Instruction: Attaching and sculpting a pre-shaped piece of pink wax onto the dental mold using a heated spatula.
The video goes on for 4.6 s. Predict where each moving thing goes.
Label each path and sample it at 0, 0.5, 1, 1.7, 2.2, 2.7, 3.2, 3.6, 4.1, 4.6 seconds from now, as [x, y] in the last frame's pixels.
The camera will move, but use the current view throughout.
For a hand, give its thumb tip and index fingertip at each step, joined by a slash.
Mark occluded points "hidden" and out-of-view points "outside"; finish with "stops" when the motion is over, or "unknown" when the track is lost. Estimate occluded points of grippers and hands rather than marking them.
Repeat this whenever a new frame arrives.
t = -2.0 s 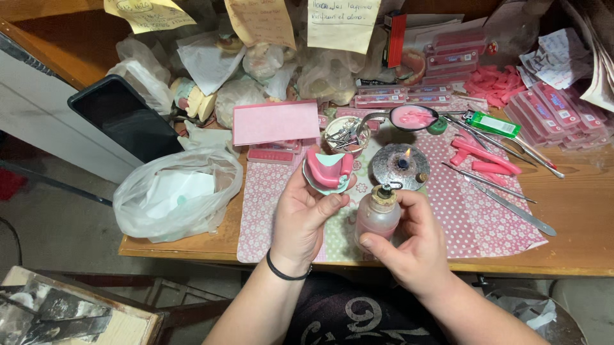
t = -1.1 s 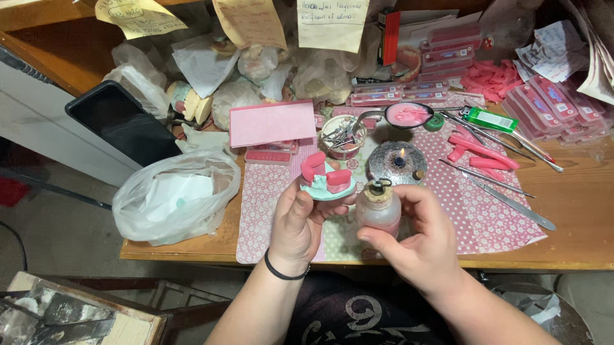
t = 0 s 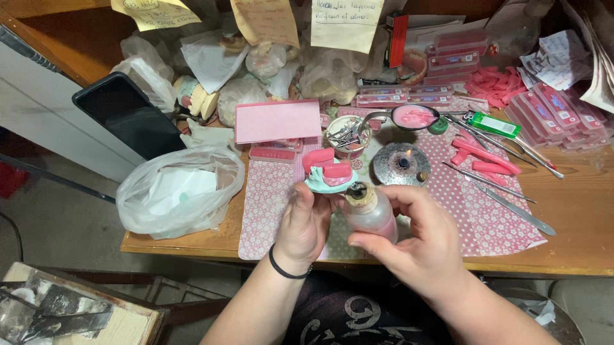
green dental mold with pink wax: [329, 172] [325, 170] [326, 169] [324, 167] [318, 167] [327, 162] [315, 162] [233, 169] [191, 187] [190, 194]
plastic alcohol torch bottle: [370, 214] [385, 206] [375, 204] [477, 188] outside [595, 189] [574, 191] hidden hidden hidden
left hand: [299, 188]/[343, 171] [296, 188]/[348, 170] [298, 186]/[341, 173] [296, 183]/[352, 181] [292, 184]/[341, 175] [309, 181]/[331, 153] [318, 182]/[307, 149] [241, 186]/[223, 155] [188, 207]/[179, 170] [190, 215]/[169, 170]
right hand: [352, 241]/[378, 194] [367, 234]/[399, 188] [359, 230]/[388, 189] [455, 210]/[502, 168] [601, 191]/outside [602, 199]/[606, 210] [511, 230]/[488, 226] [337, 271]/[343, 201] [262, 258]/[265, 185] [271, 297]/[232, 301]

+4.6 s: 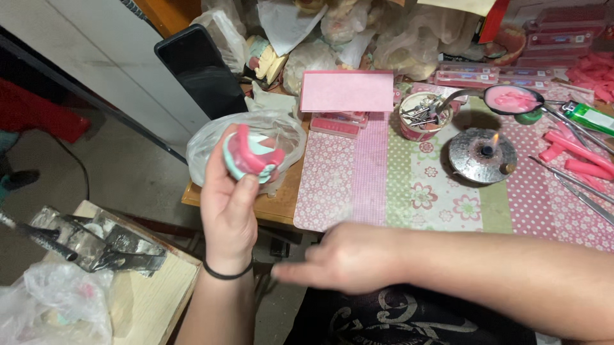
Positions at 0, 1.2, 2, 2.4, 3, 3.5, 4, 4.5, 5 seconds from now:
green dental mold with pink wax: [253, 156] [336, 167] stops
left hand: [253, 177]/[234, 131] [339, 184]/[335, 150] [305, 182]/[332, 177] stops
right hand: [316, 270]/[279, 268] [366, 169]/[350, 164] [365, 172]/[348, 173] [364, 171]/[349, 175] [365, 173]/[349, 176] [368, 173]/[346, 173] [368, 172]/[347, 175] [368, 172]/[347, 176] [372, 163]/[350, 168]

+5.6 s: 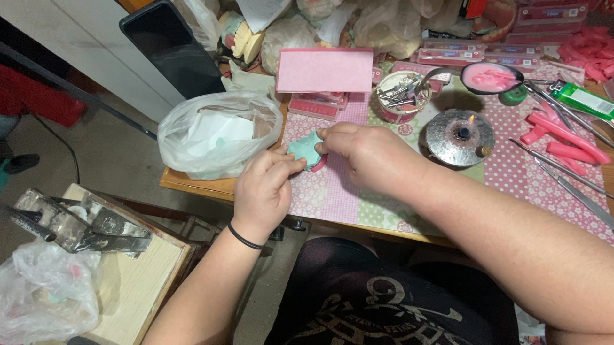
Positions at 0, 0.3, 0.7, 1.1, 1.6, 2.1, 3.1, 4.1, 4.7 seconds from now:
left hand: [280, 167]/[304, 165] [280, 166]/[304, 165] [280, 167]/[304, 166] [280, 166]/[304, 165] [278, 170]/[306, 161] [273, 169]/[291, 154] [267, 174]/[278, 188] [307, 199]/[301, 181] [322, 161]/[310, 129]
right hand: [344, 151]/[326, 158] [345, 152]/[327, 159] [343, 151]/[326, 157] [345, 152]/[325, 155] [345, 150]/[323, 117] [350, 138]/[336, 106] [356, 138]/[344, 111] [348, 190]/[338, 158] [361, 166]/[346, 148]

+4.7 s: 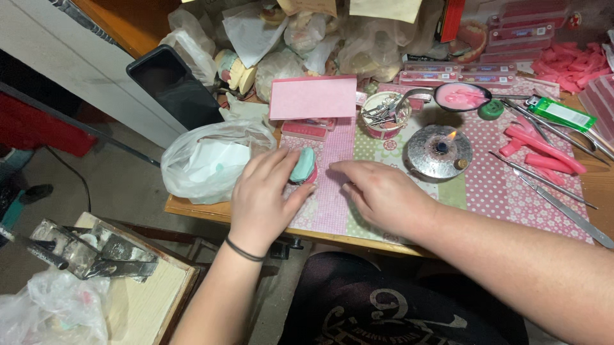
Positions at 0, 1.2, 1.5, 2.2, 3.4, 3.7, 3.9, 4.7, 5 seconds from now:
green dental mold with pink wax: [302, 167] [309, 164] [317, 173] [323, 175] [323, 178] [360, 174] [386, 184] [398, 202] [398, 202]
thin metal wax spatula: [543, 180] [543, 180] [543, 180] [543, 180] [543, 180] [543, 180] [542, 179] [537, 150] [499, 152]
left hand: [310, 182]/[297, 153] [281, 160]/[303, 135] [279, 172]/[314, 141] [290, 186]/[317, 141] [343, 208]/[317, 153] [375, 207]/[357, 146] [398, 214]/[382, 153] [408, 203]/[371, 147] [402, 149]/[413, 68]
right hand: [346, 185]/[333, 169] [352, 179]/[337, 165] [354, 178]/[339, 166] [357, 182]/[340, 166] [449, 207]/[455, 203] [579, 190]/[580, 187] [562, 193]/[562, 185] [495, 166]/[521, 159] [449, 192]/[487, 158]

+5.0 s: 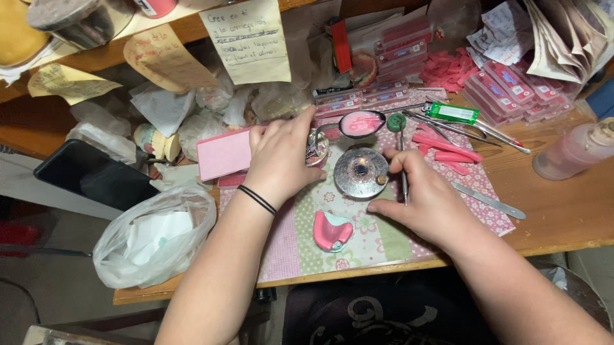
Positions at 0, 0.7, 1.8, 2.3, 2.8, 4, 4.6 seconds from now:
green dental mold with pink wax: [332, 231] [332, 231] [322, 228] [319, 201] [325, 207] stops
thin metal wax spatula: [403, 163] [401, 163] [416, 168] [414, 169] [417, 170] stops
black ladle of melted pink wax: [362, 124] [359, 149] stops
small cup of metal burs: [309, 149] [306, 169] [300, 171] stops
left hand: [324, 180]/[311, 108] [317, 194]/[314, 125] [341, 249]/[313, 206] [340, 225]/[303, 176] [338, 229]/[305, 182] stops
right hand: [373, 210]/[394, 171] [376, 204]/[396, 171] [415, 164]/[400, 163] [418, 166]/[406, 161] [423, 162]/[404, 161] stops

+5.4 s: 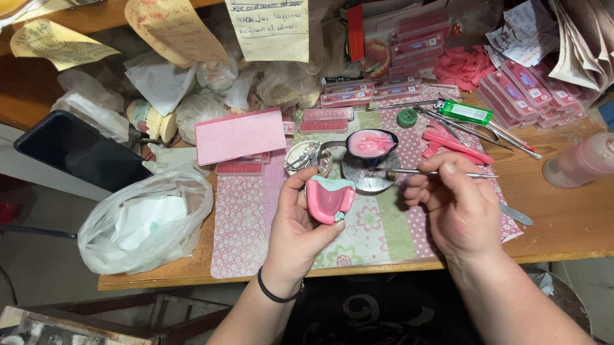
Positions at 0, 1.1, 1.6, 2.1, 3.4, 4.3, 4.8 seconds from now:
thin metal wax spatula: [433, 172] [431, 167] [431, 189] [411, 201] [413, 201] [440, 166] [433, 166]
right hand: [447, 166]/[425, 165] [441, 164]/[424, 160] [442, 189]/[423, 181] [420, 203]/[403, 197] [422, 202]/[403, 195] [452, 167]/[437, 158] [446, 162]/[429, 157]

